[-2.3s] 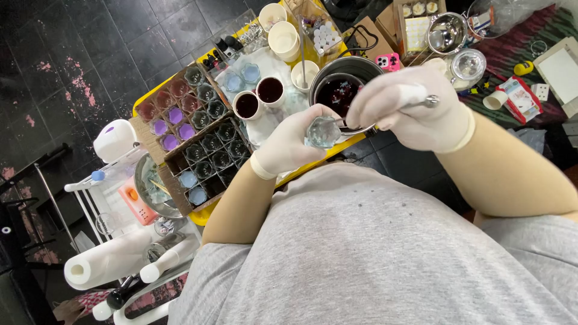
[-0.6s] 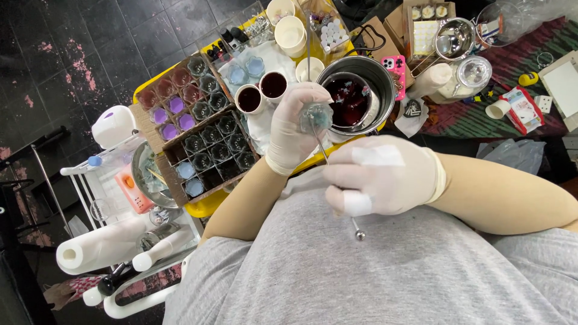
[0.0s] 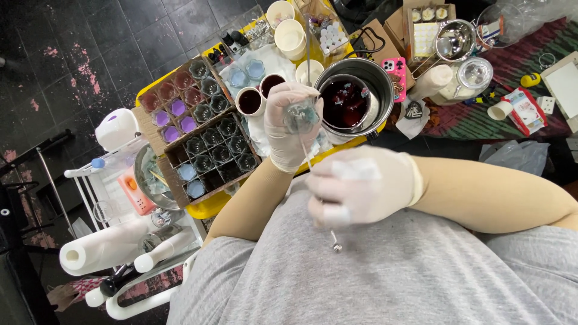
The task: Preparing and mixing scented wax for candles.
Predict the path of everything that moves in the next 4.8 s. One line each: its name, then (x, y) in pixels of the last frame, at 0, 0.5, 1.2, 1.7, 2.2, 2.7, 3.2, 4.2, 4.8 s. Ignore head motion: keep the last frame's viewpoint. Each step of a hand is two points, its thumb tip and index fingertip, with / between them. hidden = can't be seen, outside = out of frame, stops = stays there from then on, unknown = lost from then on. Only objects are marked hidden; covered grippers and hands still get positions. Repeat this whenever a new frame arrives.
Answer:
small glass candle holder with blue wax residue: (301, 117) (299, 120) (291, 119) (296, 114) (302, 114) (308, 115) (319, 107) (320, 83) (304, 94)
long metal stirring spatula with ball end: (314, 177) (314, 183) (314, 183) (338, 168) (354, 124) (367, 116) (375, 108) (389, 90) (399, 85)
left hand: (323, 104)/(300, 98) (320, 104)/(292, 101) (310, 100)/(286, 98) (316, 114)/(297, 97) (321, 120)/(307, 98) (320, 123)/(314, 96) (325, 114)/(324, 89) (313, 77)/(322, 64) (304, 101)/(302, 77)
right hand: (319, 219)/(315, 200) (316, 224)/(316, 201) (340, 219)/(323, 208) (340, 198)/(341, 177) (347, 136)/(344, 128) (371, 128)/(363, 124) (382, 116)/(371, 116) (403, 97)/(390, 93) (419, 69)/(415, 69)

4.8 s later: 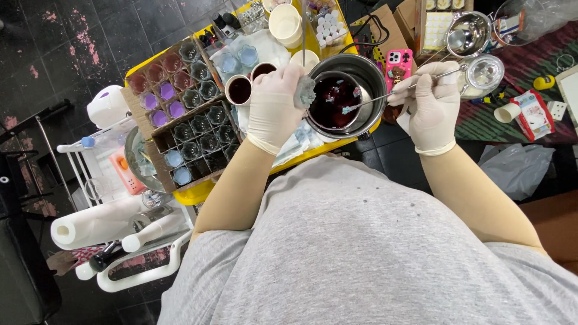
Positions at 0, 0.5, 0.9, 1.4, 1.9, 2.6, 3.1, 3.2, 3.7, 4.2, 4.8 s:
small glass candle holder with blue wax residue: (304, 92) (299, 92) (299, 90) (300, 90) (303, 88) (304, 91) (312, 103) (312, 103) (312, 108) (320, 101) (324, 95)
long metal stirring spatula with ball end: (403, 89) (414, 80) (424, 73) (397, 62) (407, 54) (434, 52) (384, 102) (378, 112) (372, 118) (388, 84) (384, 105)
left hand: (303, 99)/(303, 75) (300, 95)/(296, 74) (301, 93)/(296, 72) (302, 93)/(296, 72) (299, 96)/(297, 73) (305, 102)/(300, 73) (322, 104)/(314, 82) (321, 106)/(315, 84) (319, 110)/(315, 89) (321, 103)/(321, 85) (321, 93)/(326, 80)
right hand: (425, 74)/(422, 74) (432, 60)/(429, 63) (444, 56)/(442, 59) (415, 40)/(410, 42) (419, 34)/(416, 38) (475, 27)/(458, 35) (406, 116)/(392, 108) (393, 122)/(383, 120) (386, 133)/(376, 127) (412, 85)/(397, 87) (395, 113)/(386, 113)

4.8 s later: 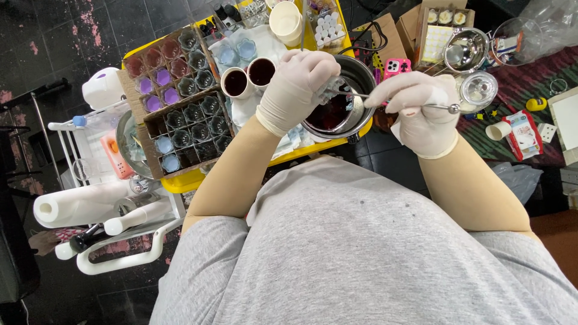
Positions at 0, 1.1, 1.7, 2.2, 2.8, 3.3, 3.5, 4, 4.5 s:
long metal stirring spatula with ball end: (390, 100) (401, 95) (397, 91) (408, 85) (401, 89) (399, 99) (401, 94) (409, 94) (412, 97)
left hand: (327, 87)/(333, 74) (328, 85)/(337, 77) (330, 78)/(337, 72) (330, 77)/(333, 67) (332, 77)/(337, 67) stops
right hand: (401, 108)/(391, 110) (414, 103)/(403, 101) (413, 100)/(401, 95) (433, 91)/(419, 86) (422, 96)/(408, 93) (414, 105)/(402, 102) (419, 104)/(405, 98) (430, 102)/(414, 98) (439, 100)/(424, 97)

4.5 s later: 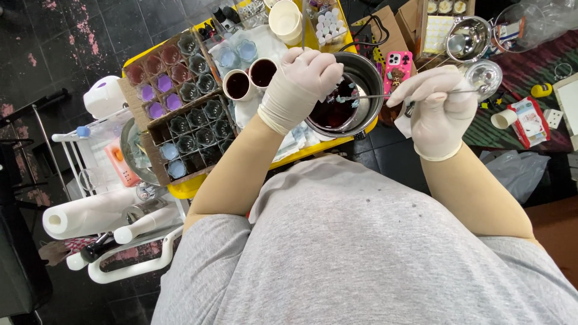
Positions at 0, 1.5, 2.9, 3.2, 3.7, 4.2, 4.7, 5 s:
small glass candle holder with blue wax residue: (329, 92) (291, 97) (285, 117) stops
long metal stirring spatula with ball end: (409, 95) (424, 64) (381, 79) (378, 91) (359, 100) (386, 80) (395, 81) (402, 84)
left hand: (330, 77)/(334, 70) (293, 96)/(289, 82) (281, 120)/(279, 102) stops
right hand: (436, 97)/(421, 94) (445, 41)/(446, 46) (377, 77)/(378, 76) (372, 90)/(372, 89) (354, 92)/(352, 91) (399, 66)/(398, 64) (414, 64)/(413, 61) (420, 67)/(417, 63)

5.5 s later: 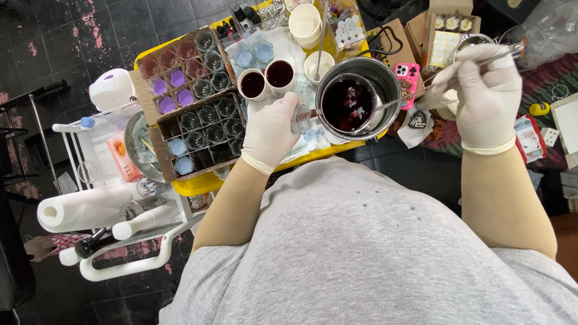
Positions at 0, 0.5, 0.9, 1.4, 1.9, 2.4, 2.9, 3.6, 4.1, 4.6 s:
long metal stirring spatula with ball end: (443, 81) (439, 72) (431, 70) (423, 88) (398, 98) (397, 75) (407, 73) (425, 71) (429, 66) (427, 76)
right hand: (465, 58)/(463, 61) (458, 49)/(454, 51) (457, 48)/(453, 48) (429, 79)/(427, 80) (390, 94)/(387, 90) (393, 74)/(389, 72) (412, 64)/(408, 61) (430, 59)/(429, 62) (443, 46)/(443, 46) (443, 53)/(441, 56)

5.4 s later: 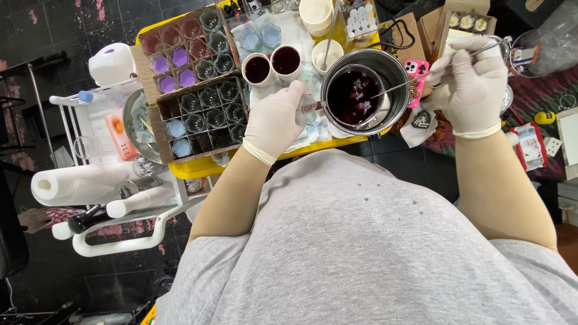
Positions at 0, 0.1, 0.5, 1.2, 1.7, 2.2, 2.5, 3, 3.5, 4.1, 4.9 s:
small glass candle holder with blue wax residue: (306, 110) (306, 109) (305, 110) (305, 108) (328, 104) (332, 104) (332, 105) (332, 97) (329, 97) (326, 97) (325, 94)
long metal stirring spatula with ball end: (438, 70) (445, 66) (447, 59) (453, 60) (413, 102) (404, 113) (408, 115) (394, 138) (390, 134) (384, 141) (377, 147)
left hand: (297, 108)/(300, 94) (298, 109)/(300, 94) (295, 108)/(298, 95) (299, 117)/(298, 95) (336, 110)/(334, 84) (337, 103)/(338, 86) (334, 100)/(337, 84) (332, 100)/(334, 78) (332, 94)/(330, 77) (331, 91)/(327, 77) (331, 87)/(326, 71)
right hand: (459, 53)/(456, 52) (468, 48)/(465, 51) (469, 39)/(468, 38) (496, 42)/(480, 47) (448, 100)/(438, 103) (417, 121)/(415, 121) (417, 123)/(416, 127) (404, 156)/(399, 156) (401, 147)/(394, 152) (390, 162)/(386, 159) (385, 171)/(381, 165)

